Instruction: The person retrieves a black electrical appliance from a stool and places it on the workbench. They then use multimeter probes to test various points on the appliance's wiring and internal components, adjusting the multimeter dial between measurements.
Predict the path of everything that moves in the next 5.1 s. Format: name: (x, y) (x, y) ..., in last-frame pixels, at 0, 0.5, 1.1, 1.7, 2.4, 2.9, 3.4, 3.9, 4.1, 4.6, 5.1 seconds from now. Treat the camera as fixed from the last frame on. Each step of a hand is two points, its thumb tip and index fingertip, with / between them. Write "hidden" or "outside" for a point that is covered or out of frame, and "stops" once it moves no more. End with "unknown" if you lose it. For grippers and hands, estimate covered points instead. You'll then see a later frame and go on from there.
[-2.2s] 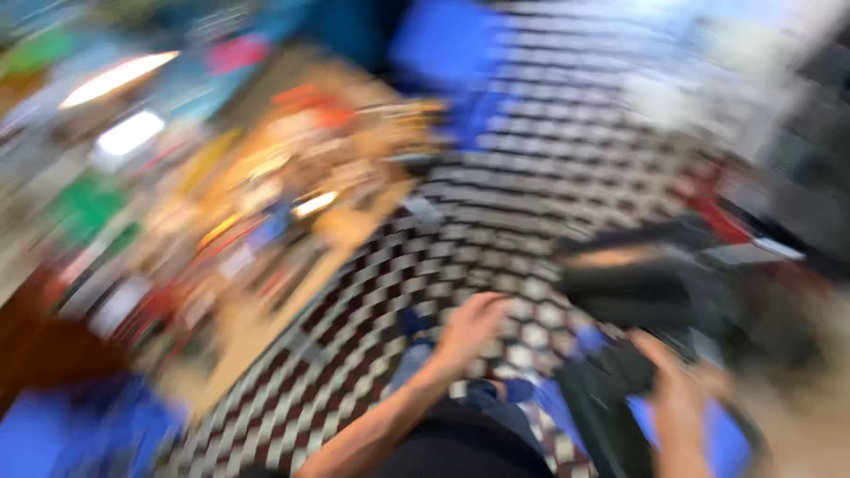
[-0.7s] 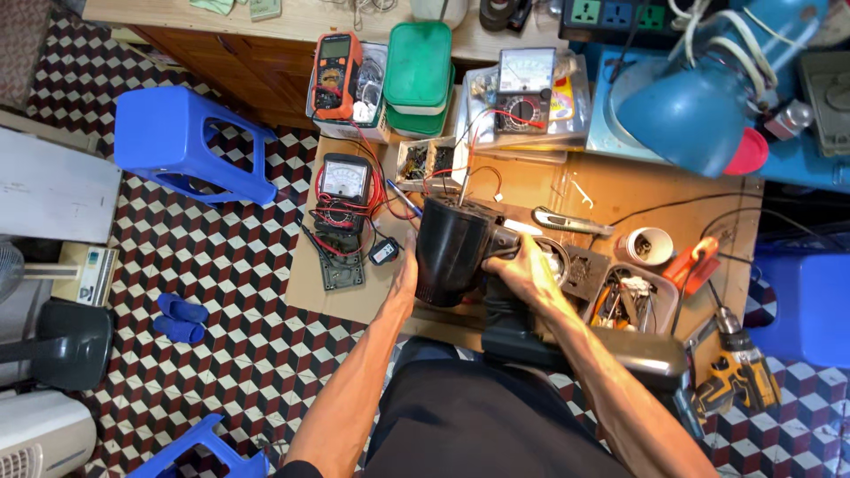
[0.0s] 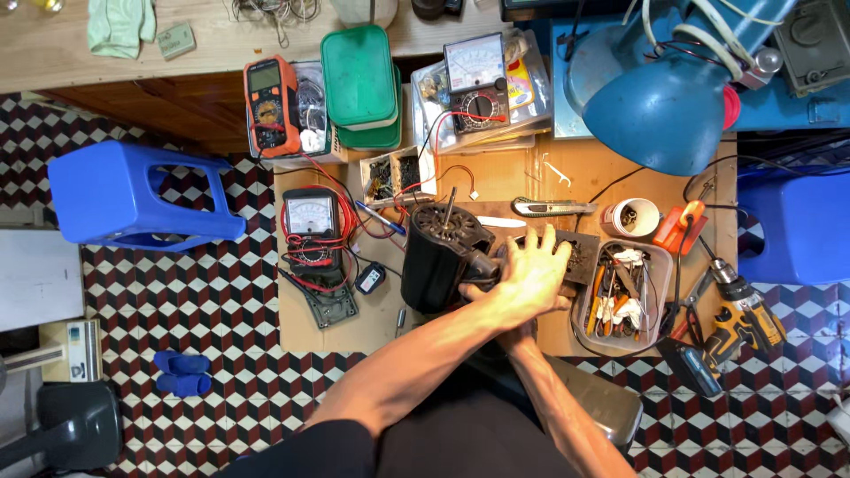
black wall fan motor with base: (485, 299) (475, 296) (499, 291) (503, 276) (497, 286) (511, 293) (511, 293) (511, 293) (511, 293) (505, 290) (501, 285)
purple tin can with pale contents: (531, 259) (555, 201) (628, 170) (606, 164) stops
black power cord with plug: hidden hidden hidden hidden hidden hidden (522, 381) (663, 406) (694, 403) (727, 351) outside
left hand: (567, 304)/(563, 243) (572, 225)/(551, 169) (674, 170)/(658, 159) (469, 276)/(425, 232) (469, 283)/(419, 236) (516, 363)/(507, 344) (544, 369)/(522, 344) (590, 382)/(602, 386) (587, 369)/(577, 346) (587, 343)/(596, 301) (581, 354)/(592, 318)
right hand: (461, 279)/(492, 246) (476, 285)/(489, 273) (491, 282)/(502, 265) (479, 254)/(478, 225) (643, 375)/(648, 371) (670, 368)/(670, 358) (631, 449)/(627, 437) (644, 385)/(616, 381) (656, 386)/(639, 376) (712, 310)/(700, 304) outside/(831, 220)

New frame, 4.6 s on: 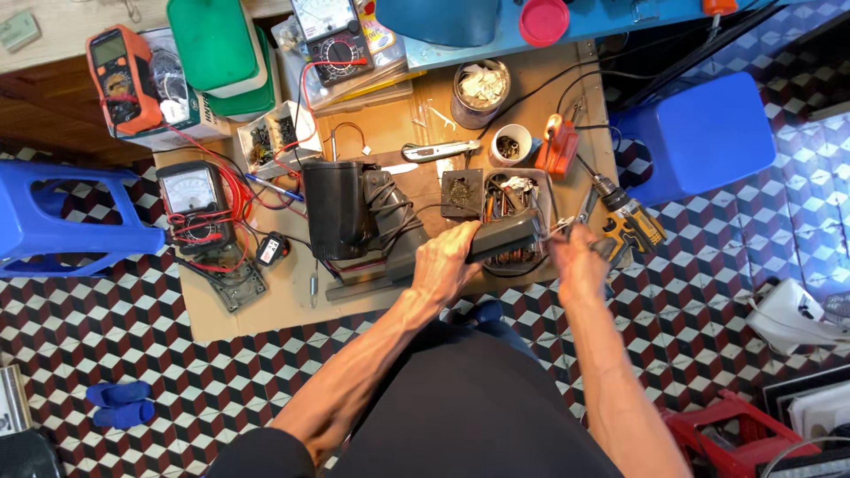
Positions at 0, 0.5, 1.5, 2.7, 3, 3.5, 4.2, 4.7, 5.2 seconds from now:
black wall fan motor with base: (392, 228) (396, 229) (399, 228) (394, 221) (395, 222) (403, 230) (397, 224) (368, 218) (368, 218)
black power cord with plug: (600, 248) (688, 99) hidden hidden hidden hidden (370, 382) (209, 442) (326, 131)
left hand: (478, 267)/(476, 223) (479, 281)/(483, 244) (424, 270)/(407, 262) (492, 283)/(468, 203) (489, 277)/(465, 206) (401, 312)/(377, 286) (398, 357)/(397, 367) (307, 344)/(310, 340) (332, 253)/(343, 230)
right hand: (580, 212)/(575, 212) (655, 90)/(619, 84) (565, 261)/(562, 258) (579, 272)/(572, 280) (569, 252)/(555, 265) (549, 198)/(540, 205) (445, 284)/(443, 277) (351, 257)/(348, 257) (337, 149)/(326, 150)

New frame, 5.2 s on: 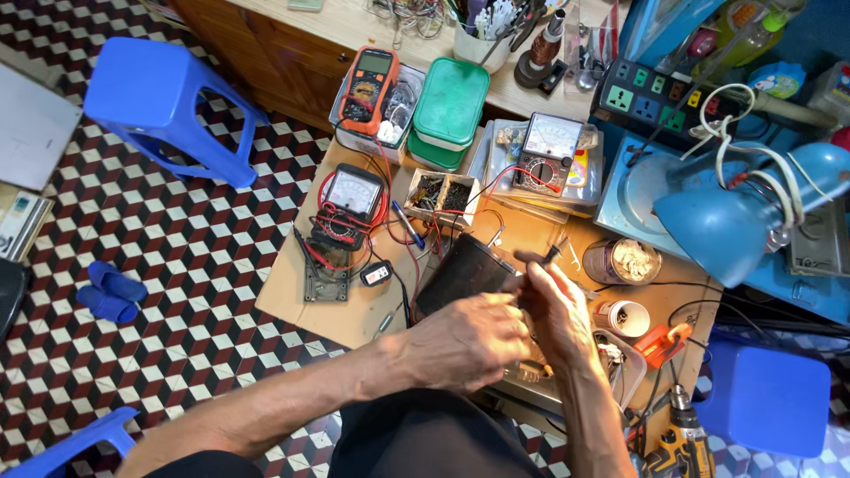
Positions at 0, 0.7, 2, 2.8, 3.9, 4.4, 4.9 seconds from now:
gray analog multimeter: (547, 155) (551, 151) (551, 145) (551, 145) (548, 148) (548, 148) (532, 172)
black power cord with plug: (547, 255) (556, 299) (551, 291) (549, 295) (385, 264) (418, 227) (445, 228)
red and black multimeter probes: hidden hidden hidden hidden (440, 231) (457, 224) (482, 234)
left hand: (500, 356)/(525, 347) (545, 173)/(558, 171) (556, 178)/(553, 167) (556, 178)/(552, 166) (394, 254)/(410, 261) (435, 203)/(458, 224) (446, 203)/(457, 217)
right hand: (537, 267)/(518, 255) (535, 309)/(526, 317) (535, 293)/(526, 298) (533, 297)/(524, 301) (459, 239)/(464, 241) (472, 177)/(478, 182) (517, 193)/(506, 197)

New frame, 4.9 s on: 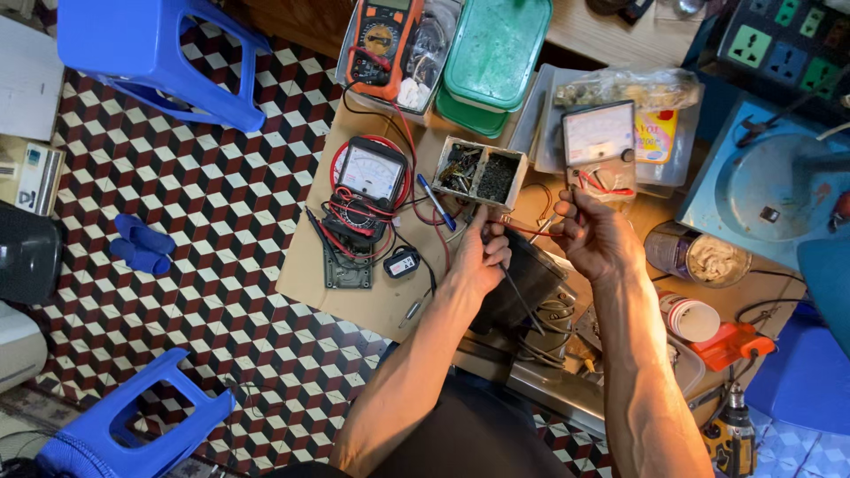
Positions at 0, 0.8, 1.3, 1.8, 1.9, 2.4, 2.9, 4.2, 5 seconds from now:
gray analog multimeter: (600, 151) (590, 182) (585, 177) (599, 185) (599, 185) (533, 108) (492, 64) (491, 86) (491, 86)
black power cord with plug: (483, 223) (499, 235) (477, 232) (440, 258) (444, 275) (392, 259) (428, 218) (385, 229) (449, 255)
red and black multimeter probes: (529, 231) (536, 246) (536, 246) (536, 246) (536, 246) (536, 246) (536, 246) (536, 246) (450, 213)
left hand: (485, 192)/(498, 210) (523, 232)/(521, 255) (497, 231)/(498, 251) (453, 248)/(466, 268) (457, 266)/(472, 284) (406, 238)/(418, 244) (444, 202)/(454, 212) (396, 215)/(412, 227) (474, 287)/(480, 264)
right hand: (577, 179)/(562, 183) (581, 181)/(562, 184) (577, 190)/(627, 151) (605, 203)/(645, 185) (608, 209)/(649, 188) (572, 81)/(580, 70) (510, 3)/outside (503, 248)/(531, 250) (445, 200)/(441, 190)

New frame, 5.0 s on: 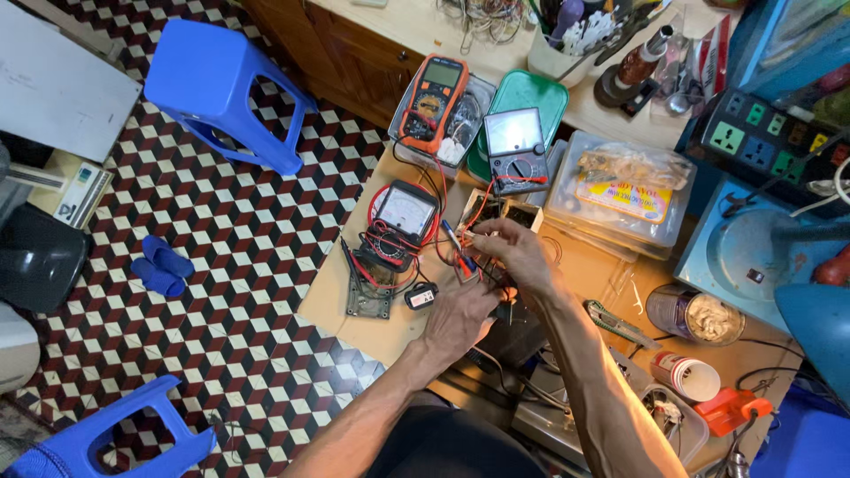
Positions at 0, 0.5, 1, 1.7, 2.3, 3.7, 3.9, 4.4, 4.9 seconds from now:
black power cord with plug: (471, 285) (468, 295) (478, 300) (524, 335) (536, 343) stops
red and black multimeter probes: (478, 246) (464, 269) (617, 218) (595, 358) (592, 373) (541, 354) stops
left hand: (492, 317)/(500, 294) (480, 318)/(489, 304) (483, 311)/(485, 293) (519, 339)/(525, 324) (534, 335)/(541, 329) (522, 333)/(529, 330) stops
right hand: (476, 234)/(471, 227) (465, 277)/(475, 275) (566, 193)/(559, 157) (591, 360)/(574, 361) (596, 381)/(577, 378) (551, 353)/(541, 340) (549, 351)/(539, 337) (544, 340)/(532, 329) (546, 338)/(533, 326)

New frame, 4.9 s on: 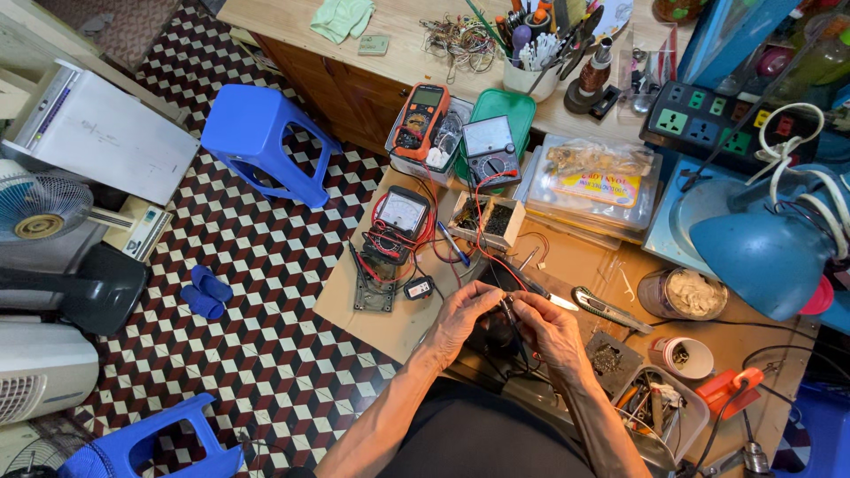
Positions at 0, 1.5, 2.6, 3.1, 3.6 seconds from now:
black power cord with plug: (503, 304) (430, 286) (500, 299) outside (764, 378)
red and black multimeter probes: (521, 323) (593, 322) (495, 253) (495, 253) hidden
left hand: (494, 293)/(499, 296) (425, 265)/(439, 266) (497, 279)/(501, 288) outside/(685, 474) (501, 364)/(491, 362)
right hand: (520, 306)/(511, 299) (596, 295)/(590, 296) (537, 262)/(537, 255) outside (754, 386)/(735, 376)

